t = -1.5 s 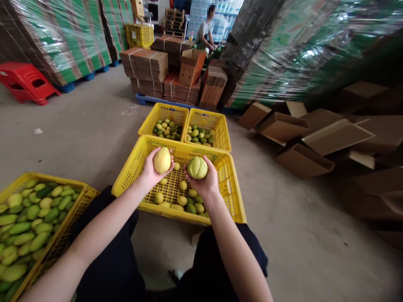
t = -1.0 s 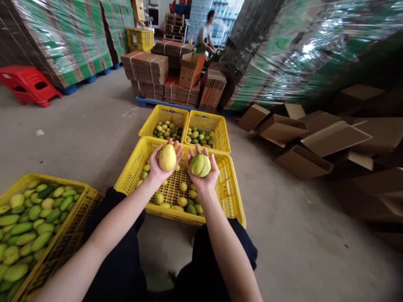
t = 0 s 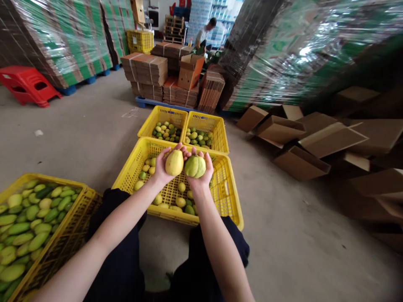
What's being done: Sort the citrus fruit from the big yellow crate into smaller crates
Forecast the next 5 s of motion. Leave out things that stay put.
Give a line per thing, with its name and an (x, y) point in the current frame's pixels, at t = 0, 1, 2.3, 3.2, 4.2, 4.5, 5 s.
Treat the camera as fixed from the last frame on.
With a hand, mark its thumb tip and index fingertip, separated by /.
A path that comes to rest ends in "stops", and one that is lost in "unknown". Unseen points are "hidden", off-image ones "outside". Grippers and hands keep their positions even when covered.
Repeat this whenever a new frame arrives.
smooth yellow lemon: (174, 163) (173, 164) (174, 160) (173, 167) (172, 162) (172, 161) (167, 159)
left hand: (171, 147)/(178, 142) (173, 149)/(174, 149) (168, 154)/(172, 152) (171, 148)/(173, 152) (171, 151)/(175, 146) (169, 151)/(174, 146) (162, 149)/(167, 143)
right hand: (203, 152)/(201, 154) (201, 151)/(200, 159) (197, 158)/(193, 155) (200, 156)/(199, 159) (195, 157)/(194, 154) (196, 157)/(193, 153) (204, 157)/(199, 153)

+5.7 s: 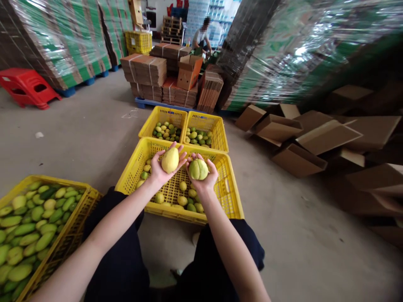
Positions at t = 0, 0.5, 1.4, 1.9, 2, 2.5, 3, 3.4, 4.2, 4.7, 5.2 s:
smooth yellow lemon: (170, 160) (159, 163) (164, 192) (207, 128) (205, 132) (205, 132) (205, 132) (205, 132) hidden hidden hidden
ridged green citrus: (198, 169) (181, 184) hidden hidden hidden hidden hidden hidden hidden hidden hidden
half-green, half-yellow lemon: (144, 175) (144, 175) (144, 175) (144, 175) (144, 175) (144, 175) hidden hidden (180, 149) (177, 162) (183, 161)
large bumpy yellow-green citrus: hidden hidden (168, 166) (168, 166) (168, 166) (168, 166) (168, 166) (169, 171) (203, 157) (201, 176) (205, 170)
left hand: (167, 151)/(174, 143) (153, 152)/(158, 145) (166, 184)/(168, 183) (199, 163)/(197, 166) unknown
right hand: (205, 159)/(200, 156) (183, 174)/(183, 174) (185, 215)/(184, 207) (189, 206)/(193, 202) (188, 210)/(191, 207) (177, 176)/(176, 173) (169, 174)/(166, 170) (171, 177)/(167, 170) (195, 166)/(200, 152) (206, 175)/(201, 169) (212, 169)/(205, 161)

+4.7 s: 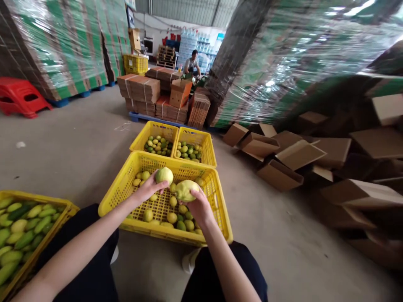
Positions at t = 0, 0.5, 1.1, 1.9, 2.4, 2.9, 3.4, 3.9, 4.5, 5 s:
half-green, half-yellow lemon: (164, 177) (170, 176) (167, 168) (175, 177) (169, 181) (170, 175) (175, 175) (171, 172) (160, 176) (159, 178)
large bumpy yellow-green citrus: (186, 190) (190, 184) (185, 182) (193, 183) (185, 191) (190, 183) (191, 182) (189, 186) (185, 187) (189, 190)
left hand: (173, 184)/(168, 174) (178, 186)/(173, 171) (174, 180)/(166, 162) (173, 181)/(178, 172) (174, 174)/(170, 182) (177, 183)/(171, 169) (171, 180)/(178, 170) (166, 167)/(170, 167) (159, 170)/(167, 169) (159, 167)/(163, 169)
right hand: (192, 189)/(188, 183) (197, 184)/(191, 176) (191, 185)/(188, 179) (186, 192)/(198, 180) (188, 179)/(183, 184) (182, 186)/(197, 176) (183, 188)/(195, 179) (198, 176)/(189, 176) (193, 180)/(187, 178) (193, 179)/(192, 180)

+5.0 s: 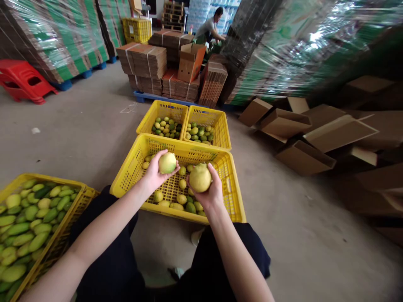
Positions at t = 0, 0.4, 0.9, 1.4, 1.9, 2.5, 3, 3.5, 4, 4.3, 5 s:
half-green, half-yellow lemon: (167, 164) (170, 165) (168, 166) (167, 167) (168, 166) (167, 165) (167, 164) (166, 168) (169, 167) (166, 163) (179, 157)
large bumpy yellow-green citrus: (200, 178) (199, 180) (199, 181) (197, 183) (195, 184) (196, 182) (196, 182) (199, 182) (199, 180) (197, 169) (203, 161)
left hand: (167, 151)/(171, 153) (169, 152)/(173, 155) (166, 157)/(172, 157) (162, 156)/(168, 155) (164, 159)/(170, 156) (162, 156)/(170, 155) (166, 152)/(172, 155) (164, 157)/(167, 155) (167, 156)/(171, 156) (166, 152)/(173, 150) (174, 148)/(177, 139)
right hand: (205, 165)/(204, 166) (206, 168)/(202, 168) (205, 170)/(200, 170) (203, 174)/(198, 173) (199, 173)/(195, 172) (199, 172)/(196, 171) (200, 167)/(196, 170) (205, 172)/(201, 171) (203, 168)/(200, 168) (204, 162)/(195, 157) (217, 154)/(212, 148)

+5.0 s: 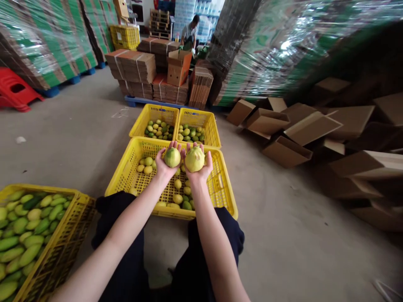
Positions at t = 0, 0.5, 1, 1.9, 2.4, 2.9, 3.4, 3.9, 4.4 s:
half-green, half-yellow lemon: (172, 157) (171, 156) (172, 155) (174, 156) (173, 158) (173, 161) (164, 160) stops
large bumpy yellow-green citrus: (195, 159) (190, 162) (189, 161) (189, 159) (192, 161) (192, 165) (186, 164) (185, 164) (189, 163)
left hand: (167, 149)/(169, 140) (168, 146)/(170, 139) (167, 148)/(170, 140) (167, 151)/(169, 150) (166, 145)/(172, 145) (167, 147)/(170, 148) (160, 150)/(161, 152) (155, 153)/(160, 152) (157, 153)/(167, 154)
right hand: (206, 151)/(201, 146) (200, 153)/(197, 149) (198, 155)/(195, 149) (196, 157)/(191, 154) (201, 153)/(196, 149) (199, 152)/(196, 153) (189, 155)/(190, 155) (194, 159)/(189, 157) (195, 157)/(185, 157)

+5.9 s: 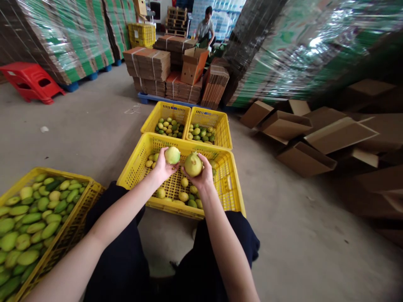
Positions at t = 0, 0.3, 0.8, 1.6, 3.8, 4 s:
large bumpy yellow-green citrus: (193, 165) (194, 167) (195, 168) (196, 156) (191, 175) (195, 175)
left hand: (168, 148)/(176, 150) (170, 152)/(176, 151) (169, 146)/(174, 150) (181, 151)/(179, 144) (171, 187)/(170, 186) (165, 192)/(165, 195)
right hand: (197, 155)/(196, 156) (198, 157)/(194, 157) (199, 155)/(195, 157) (191, 159)/(200, 151) (191, 166)/(192, 166) (193, 168)/(194, 169)

